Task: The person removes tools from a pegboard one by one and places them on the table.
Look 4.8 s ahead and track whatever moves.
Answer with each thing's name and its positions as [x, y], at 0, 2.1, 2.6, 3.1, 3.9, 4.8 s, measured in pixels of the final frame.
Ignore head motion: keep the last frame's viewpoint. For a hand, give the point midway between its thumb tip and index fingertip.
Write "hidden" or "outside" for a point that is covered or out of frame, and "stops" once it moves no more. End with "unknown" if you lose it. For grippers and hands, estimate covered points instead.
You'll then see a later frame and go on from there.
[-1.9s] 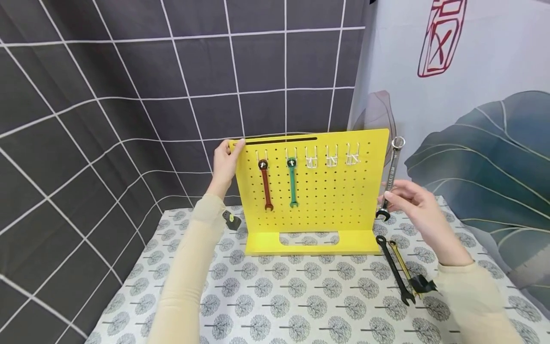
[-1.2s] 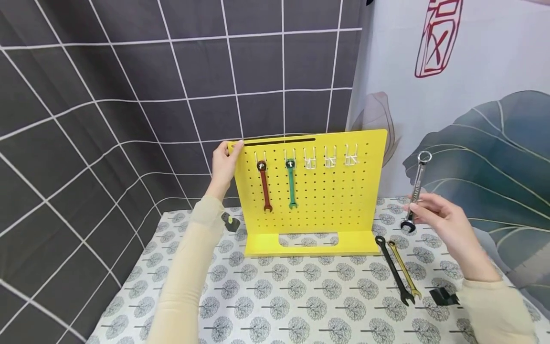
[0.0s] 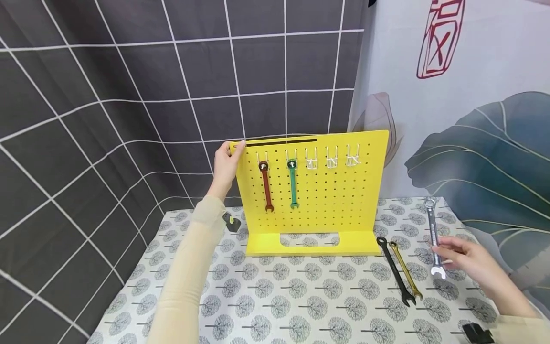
silver wrench: [434, 239] hidden [435, 270] [436, 273] hidden [437, 274]

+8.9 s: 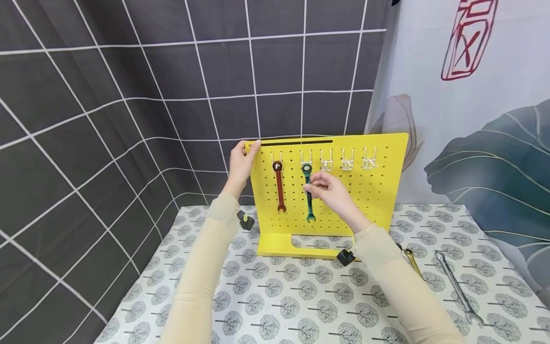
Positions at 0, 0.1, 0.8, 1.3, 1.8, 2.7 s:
green wrench: [308, 193] [310, 193] [339, 196] [380, 195] [436, 201] [478, 248]
right hand: [310, 185] [311, 185] [339, 186] [383, 186] [443, 190] [478, 230]

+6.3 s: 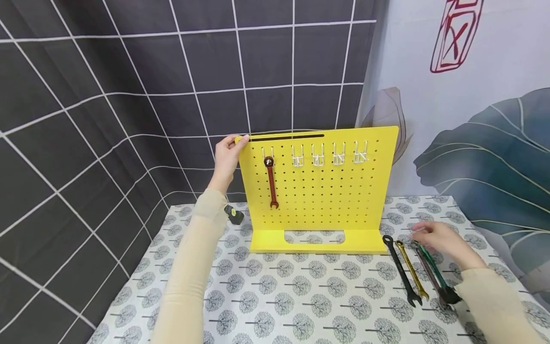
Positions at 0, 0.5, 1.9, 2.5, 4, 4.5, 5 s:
right hand: [417, 232] [379, 207] [321, 186] [308, 183] [279, 177] [273, 178] [270, 185]

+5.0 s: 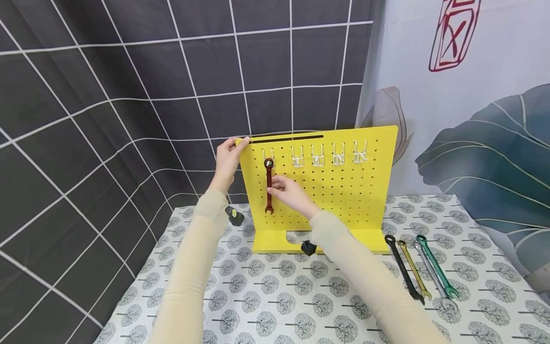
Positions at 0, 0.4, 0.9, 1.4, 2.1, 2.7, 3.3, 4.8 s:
red wrench: [269, 186] [268, 188] [269, 189] [269, 189] [271, 184] [298, 175] [340, 166] [457, 166]
right hand: [271, 186] [269, 191] [268, 194] [268, 193] [270, 189] [295, 180] [336, 172] [457, 170]

